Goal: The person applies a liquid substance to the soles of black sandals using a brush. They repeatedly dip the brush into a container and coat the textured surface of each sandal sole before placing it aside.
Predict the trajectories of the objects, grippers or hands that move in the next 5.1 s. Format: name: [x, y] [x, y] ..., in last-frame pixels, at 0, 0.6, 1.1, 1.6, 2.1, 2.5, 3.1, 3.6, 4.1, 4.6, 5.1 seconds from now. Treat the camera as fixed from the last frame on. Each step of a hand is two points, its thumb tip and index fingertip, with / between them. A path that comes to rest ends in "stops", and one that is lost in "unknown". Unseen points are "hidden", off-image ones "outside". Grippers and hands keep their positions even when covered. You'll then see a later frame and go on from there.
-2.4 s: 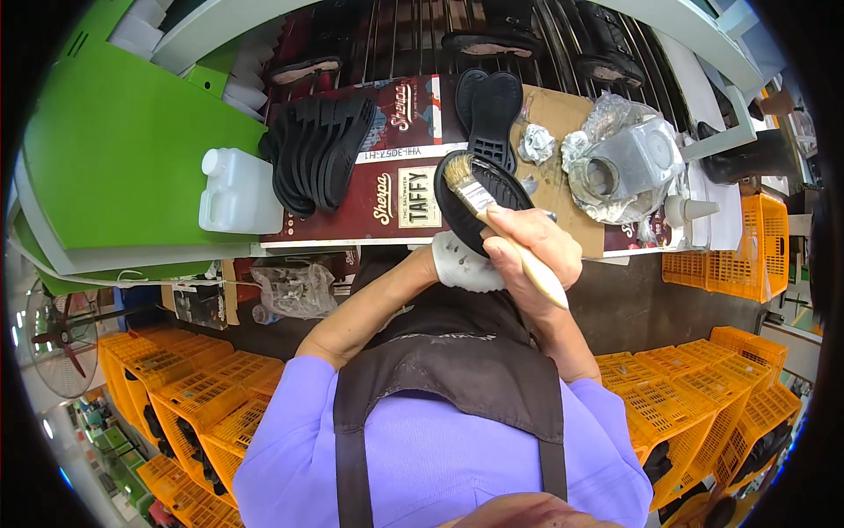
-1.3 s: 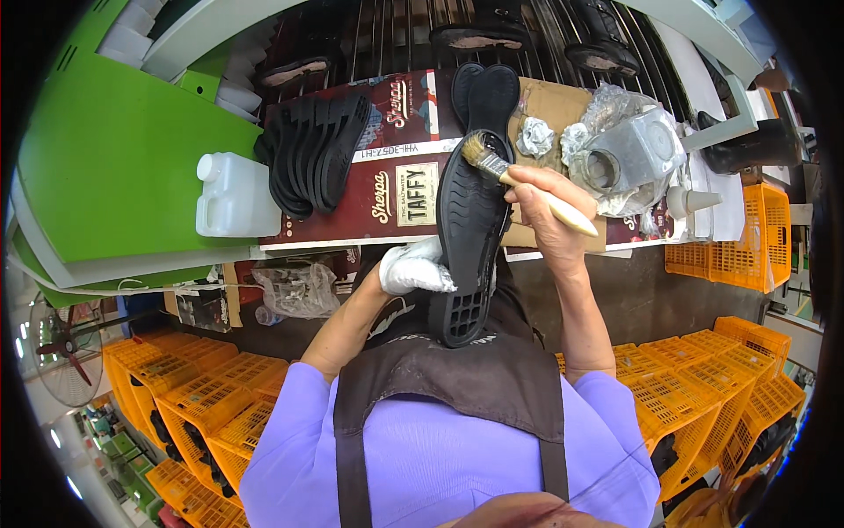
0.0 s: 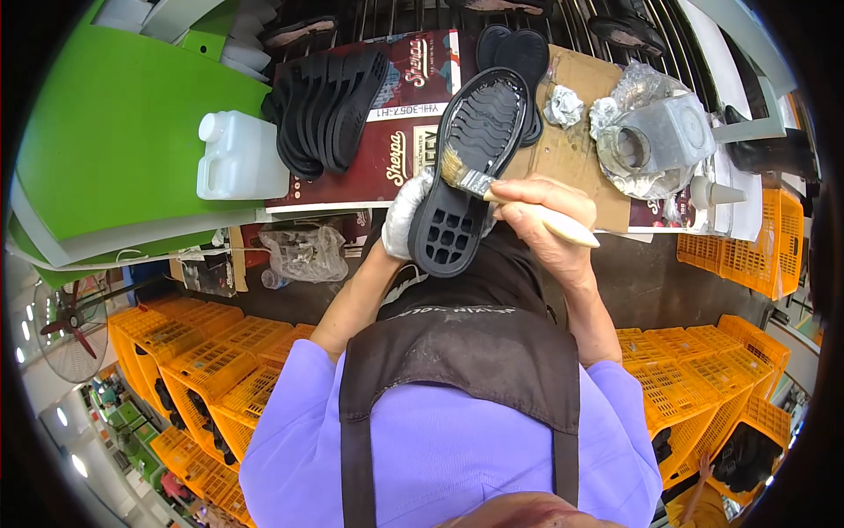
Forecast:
wooden-handled paintbrush: [514, 202] [502, 229] [487, 247] [502, 214] [505, 228] [502, 234] [511, 223] [598, 200] [561, 203] [589, 169] [562, 193]
black rubber sole: [468, 169] [458, 149] [461, 142] [454, 140] [463, 168] [484, 200] [491, 234] [480, 200] [481, 201] [494, 204] [481, 184]
left hand: [425, 168]/[470, 169] [413, 146]/[471, 146] [391, 156]/[472, 148] [417, 133]/[462, 129] [426, 141]/[476, 124] [466, 173]/[499, 180] [470, 215]/[501, 203] [447, 158]/[489, 185] [438, 164]/[485, 176] [466, 195]/[498, 197] [464, 191]/[484, 178]
right hand: [501, 212]/[499, 201] [485, 242]/[484, 225] [471, 267]/[469, 237] [486, 231]/[487, 212] [497, 252]/[495, 232] [515, 263]/[490, 229] [533, 245]/[504, 238] [608, 229]/[586, 208] [560, 232]/[542, 213] [577, 170]/[574, 151] [545, 182]/[535, 189]

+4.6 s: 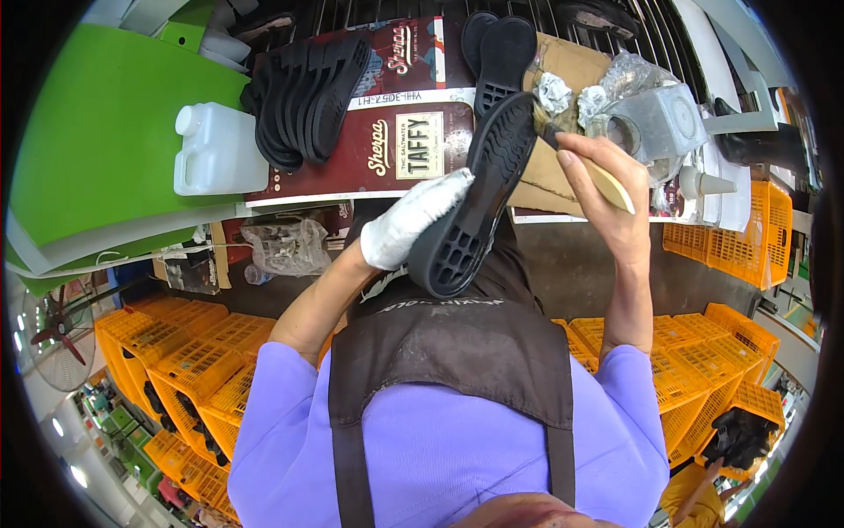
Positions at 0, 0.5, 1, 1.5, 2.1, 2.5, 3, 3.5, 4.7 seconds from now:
wooden-handled paintbrush: [580, 157] [552, 181] [490, 236] [491, 223] [503, 130] [485, 202] [497, 204] [620, 167] [583, 191]
black rubber sole: [481, 193] [467, 173] [452, 156] [444, 154] [440, 161] [440, 146] [427, 136] hidden hidden
left hand: [452, 183]/[485, 185] [450, 179]/[470, 166] [401, 151]/[459, 162] [402, 155]/[452, 158] [408, 164]/[455, 162] [398, 145]/[445, 146] [384, 139]/[432, 128] unknown
right hand: [567, 158]/[564, 139] [535, 170]/[524, 177] [489, 261]/[473, 241] [479, 233]/[470, 216] [498, 139]/[489, 117] [477, 211]/[471, 213] [488, 215]/[475, 201] [620, 168]/[609, 153] [581, 189]/[573, 179]

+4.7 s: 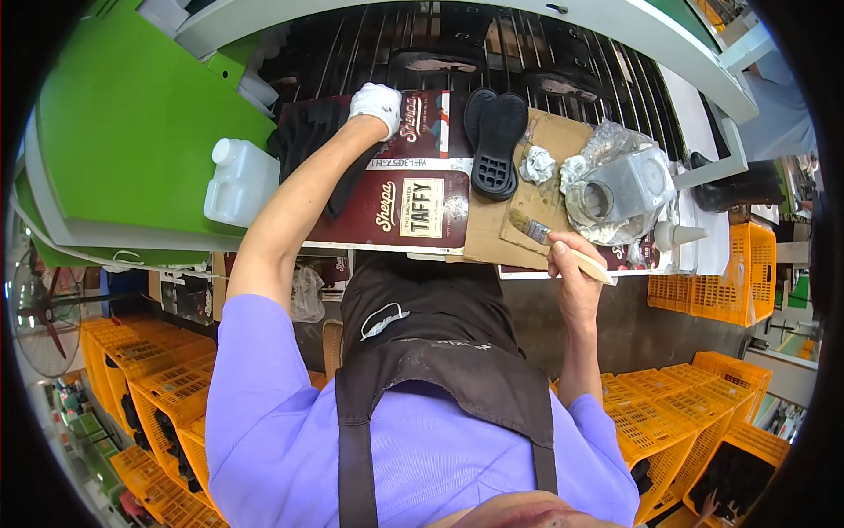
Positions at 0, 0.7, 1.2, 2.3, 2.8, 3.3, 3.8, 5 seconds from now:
wooden-handled paintbrush: [559, 247] [621, 220] [613, 202] [611, 230] [624, 232] [595, 239] [561, 231] [503, 239]
black rubber sole: [353, 169] [347, 138] [338, 136] [472, 166] [460, 164] [458, 182] [466, 197] [479, 208]
left hand: [389, 113]/[387, 105] [314, 88]/[310, 86] [336, 204]/[357, 159] [429, 168]/[481, 167] [502, 200]/[493, 145] [507, 213]/[508, 181] [527, 235]/[528, 178] [506, 218]/[520, 188]
right hand: [557, 245]/[551, 237] [616, 211]/[614, 208] [605, 193]/[607, 196] [603, 233]/[601, 224] [630, 225]/[621, 221] [596, 262]/[598, 233] [535, 249]/[563, 218] [480, 261]/[499, 224]

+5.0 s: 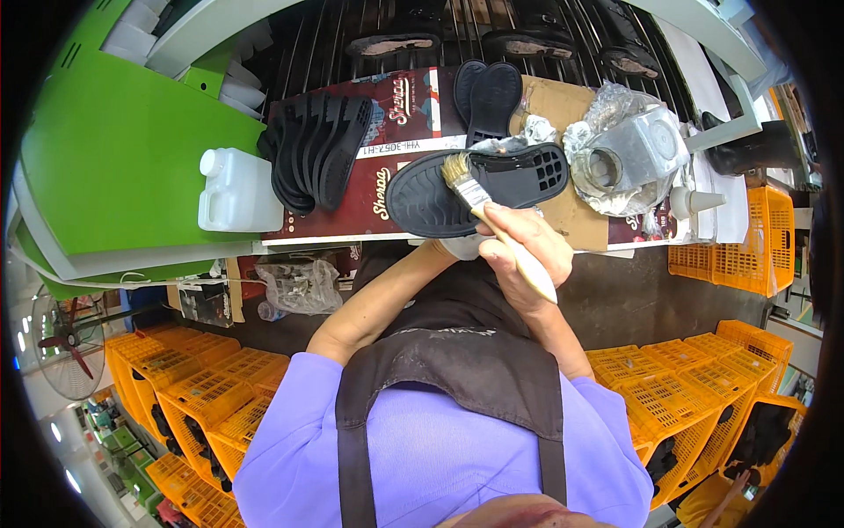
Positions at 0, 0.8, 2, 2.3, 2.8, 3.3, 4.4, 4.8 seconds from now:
wooden-handled paintbrush: [494, 223] [487, 229] [525, 192] [513, 202] [497, 221] [491, 232] [499, 234] [576, 199]
black rubber sole: [475, 187] [495, 196] [479, 218] [469, 203] [448, 175] [449, 186] [473, 248] [463, 220]
left hand: [503, 197]/[517, 162] [516, 253]/[524, 228] [456, 238]/[489, 223] [434, 202]/[477, 206] [423, 179]/[449, 166] [416, 170]/[448, 150] [454, 225]/[481, 227] [431, 182]/[479, 219]
right hand: [470, 249]/[489, 206] [468, 249]/[474, 219] [523, 185]/[511, 176] [510, 200]/[500, 189] [497, 223]/[486, 211] [494, 238]/[479, 219] [527, 249]/[503, 240] [588, 223]/[568, 197]

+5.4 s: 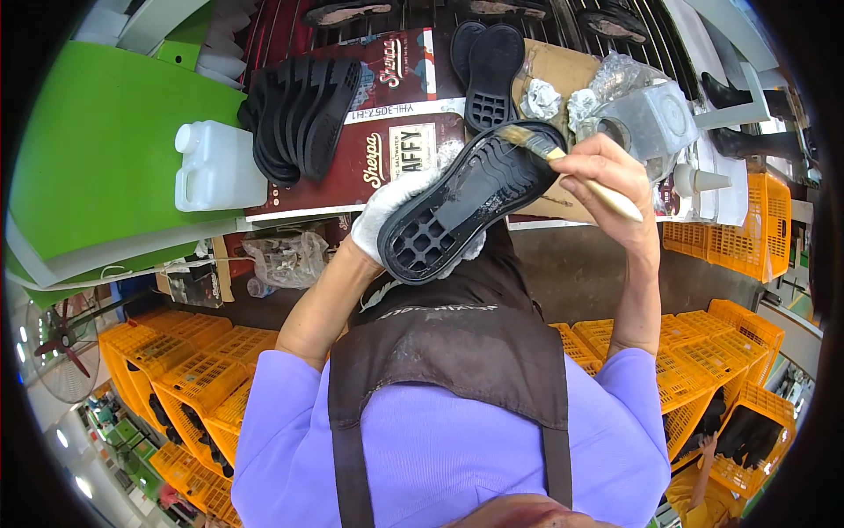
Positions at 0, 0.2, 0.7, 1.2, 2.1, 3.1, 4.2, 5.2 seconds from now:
wooden-handled paintbrush: [572, 168] [583, 161] [557, 164] [535, 223] [546, 142] [485, 179] [644, 170] [587, 179]
black rubber sole: [471, 201] [471, 194] [479, 185] [456, 156] [455, 171] [441, 161] outside hidden
black rubber sole: [331, 119] [331, 119] [331, 119] [331, 119] [331, 119] [331, 119] [331, 119] [298, 112]
left hand: [429, 167]/[481, 191] [433, 169]/[484, 189] [464, 201]/[474, 176] [443, 176]/[462, 151] [418, 165]/[463, 177] [400, 163]/[443, 165] outside [366, 80]/[338, 65]
right hand: [562, 182]/[558, 164] [575, 163]/[573, 147] [537, 151]/[539, 160] [513, 215]/[518, 227] [535, 150]/[532, 129] [491, 200]/[471, 181] [650, 184]/[643, 163] [589, 181]/[582, 169]

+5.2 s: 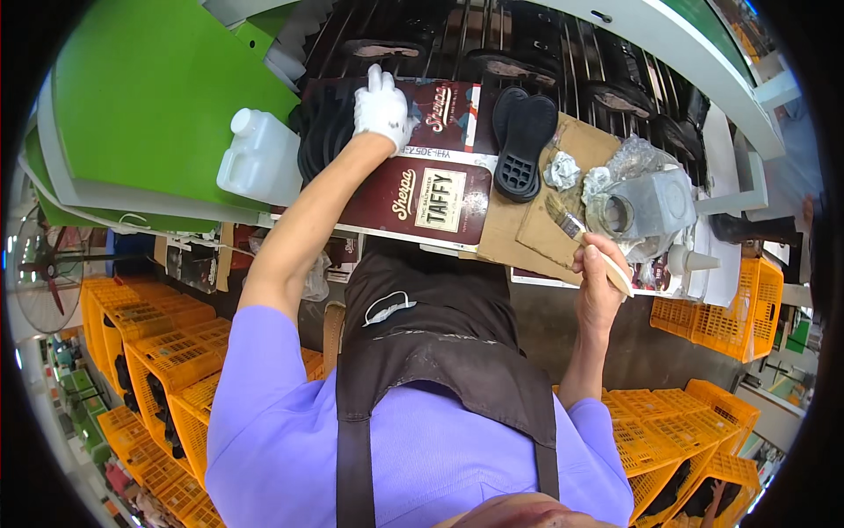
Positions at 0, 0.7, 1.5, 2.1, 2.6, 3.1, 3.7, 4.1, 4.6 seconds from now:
wooden-handled paintbrush: [588, 246] [638, 246] [633, 241] [626, 253] [652, 255] [608, 242] [573, 239] [552, 244] [537, 247]
black rubber sole: [346, 132] [403, 104] [396, 175] [483, 172] [506, 152] [517, 180] [508, 194] [518, 198] [514, 208]
left hand: [412, 119]/[391, 98] [338, 58]/[347, 54] [351, 185]/[384, 181] [432, 159]/[489, 181] [540, 208]/[533, 139] [560, 221]/[558, 154] [548, 243]/[558, 193] [553, 231]/[561, 170] [531, 241]/[543, 214]
right hand: [590, 248]/[586, 236] [635, 244]/[634, 235] [626, 231]/[625, 231] [621, 259]/[621, 246] [654, 252]/[653, 247] [586, 251]/[612, 231] [547, 246]/[578, 221] [530, 240]/[554, 225] [517, 247]/[539, 230]

